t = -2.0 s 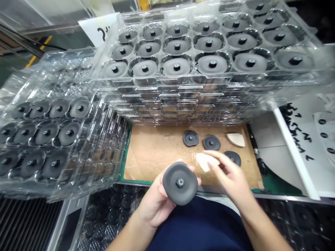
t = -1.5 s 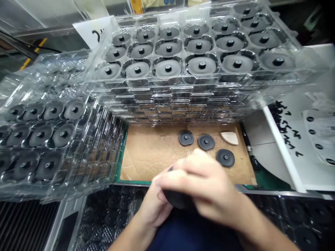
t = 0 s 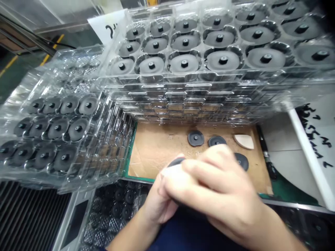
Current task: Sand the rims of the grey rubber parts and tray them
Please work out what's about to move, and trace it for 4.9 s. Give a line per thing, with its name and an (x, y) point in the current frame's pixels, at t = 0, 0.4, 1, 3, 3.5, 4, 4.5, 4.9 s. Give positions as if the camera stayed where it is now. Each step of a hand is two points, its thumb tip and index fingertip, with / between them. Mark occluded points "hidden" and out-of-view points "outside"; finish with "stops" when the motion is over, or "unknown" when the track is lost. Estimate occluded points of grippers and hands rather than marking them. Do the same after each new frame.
grey rubber disc with centre stud: hidden (176, 184) (168, 170) outside outside outside stops
grey rubber disc with centre stud: hidden hidden hidden outside outside hidden (252, 165) (206, 185)
cream wedge-shaped sanding sponge: hidden (174, 147) (182, 167) hidden hidden (180, 159) stops
right hand: (189, 181)/(173, 182) (191, 153)/(174, 151) (192, 169)/(183, 169) unknown

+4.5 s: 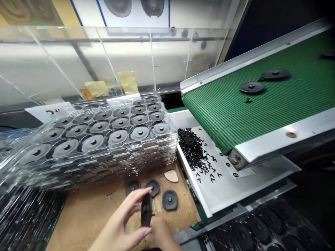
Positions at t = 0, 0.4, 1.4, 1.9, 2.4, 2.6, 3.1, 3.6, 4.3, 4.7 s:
grey rubber disc with centre stud: (147, 210) outside outside outside outside outside outside outside (89, 238) outside
cream wedge-shaped sanding sponge: (117, 228) (117, 228) (117, 228) (119, 232) outside outside outside outside (102, 221) outside
right hand: (137, 231)/(139, 228) (129, 231)/(130, 234) outside (115, 240)/(118, 231) outside outside outside outside/(71, 250) (95, 231)/(96, 221) outside

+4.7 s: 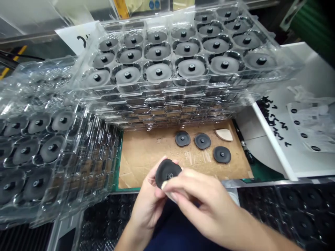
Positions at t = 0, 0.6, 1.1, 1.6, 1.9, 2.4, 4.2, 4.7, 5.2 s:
grey rubber disc with centre stud: (169, 175) (171, 181) (174, 187) (169, 170) (174, 173) (178, 180) (173, 182) (164, 179) (165, 173)
cream wedge-shaped sanding sponge: (170, 191) (184, 168) (191, 158) (191, 172) (172, 182) (192, 173) (165, 160) (191, 160) (185, 178)
right hand: (171, 183)/(159, 186) (192, 192)/(175, 195) (188, 155)/(181, 143) (192, 171)/(185, 168) (182, 180)/(167, 174) (197, 180)/(182, 176) (183, 161)/(166, 165) (191, 164)/(183, 156) (186, 170)/(175, 170)

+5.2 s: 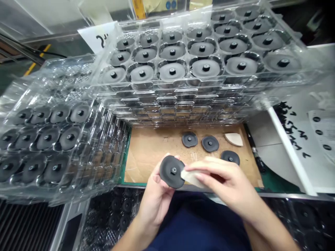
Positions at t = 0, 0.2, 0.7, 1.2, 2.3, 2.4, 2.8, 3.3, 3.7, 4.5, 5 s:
grey rubber disc with centre stud: (173, 172) (169, 167) (171, 171) (172, 172) (175, 171) (169, 170) (177, 177) (179, 190) (171, 173) (172, 174) (174, 174)
cream wedge-shaped sanding sponge: (194, 178) (192, 177) (177, 185) (181, 179) (170, 171) (175, 189) (194, 179) (192, 171) (191, 167) (200, 183) (178, 184)
left hand: (169, 177)/(168, 155) (163, 174)/(165, 153) (177, 177)/(175, 158) (176, 179)/(172, 154) (172, 175)/(173, 153) (175, 177)/(172, 155) (174, 183)/(178, 160) (173, 188)/(186, 164) (160, 181)/(173, 159) (176, 186)/(171, 159) (181, 184)/(175, 161)
right hand: (193, 171)/(182, 170) (196, 172)/(191, 170) (172, 181)/(160, 180) (195, 185)/(181, 174) (184, 174)/(172, 165) (173, 180)/(161, 177) (199, 181)/(184, 176) (185, 171)/(168, 172) (192, 170)/(186, 166) (195, 181)/(188, 177) (190, 184)/(180, 182)

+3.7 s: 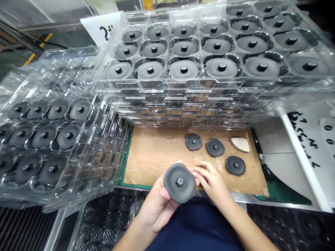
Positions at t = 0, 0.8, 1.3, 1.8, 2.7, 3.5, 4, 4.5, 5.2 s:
grey rubber disc with centre stud: (180, 183) (178, 182) (181, 183) (181, 182) (189, 205) (185, 190) (185, 196) (184, 202) (181, 178)
cream wedge-shaped sanding sponge: (195, 172) (208, 194) (187, 196) (214, 188) hidden (201, 179) (192, 187) (165, 187) (175, 190)
left hand: (168, 193)/(181, 166) (185, 198)/(177, 165) (189, 195)/(181, 167) (186, 191)/(180, 165) (191, 201)/(197, 175) (174, 198)/(186, 169) unknown
right hand: (196, 175)/(190, 170) (204, 192)/(195, 186) (201, 198)/(189, 194) (210, 185)/(202, 178) (197, 192)/(178, 197) (199, 179)/(194, 172) (206, 191)/(183, 195) (196, 183)/(176, 180) (194, 192)/(182, 179)

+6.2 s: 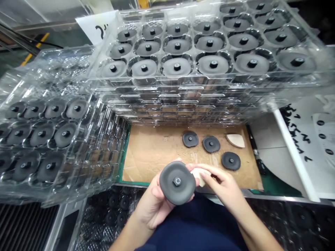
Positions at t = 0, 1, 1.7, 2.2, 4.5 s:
grey rubber disc with centre stud: (177, 183) (179, 178) (180, 182) (184, 189) (181, 188)
cream wedge-shaped sanding sponge: (199, 176) (212, 193) (216, 176) (179, 179) (165, 173)
left hand: (165, 189)/(180, 162) (171, 197)/(174, 158) (176, 189)/(179, 159) (188, 188)/(186, 162) (181, 186)/(182, 166)
right hand: (204, 169)/(198, 166) (212, 191)/(204, 184) (219, 174)/(211, 165) (187, 187)/(173, 179) (185, 177)/(167, 180)

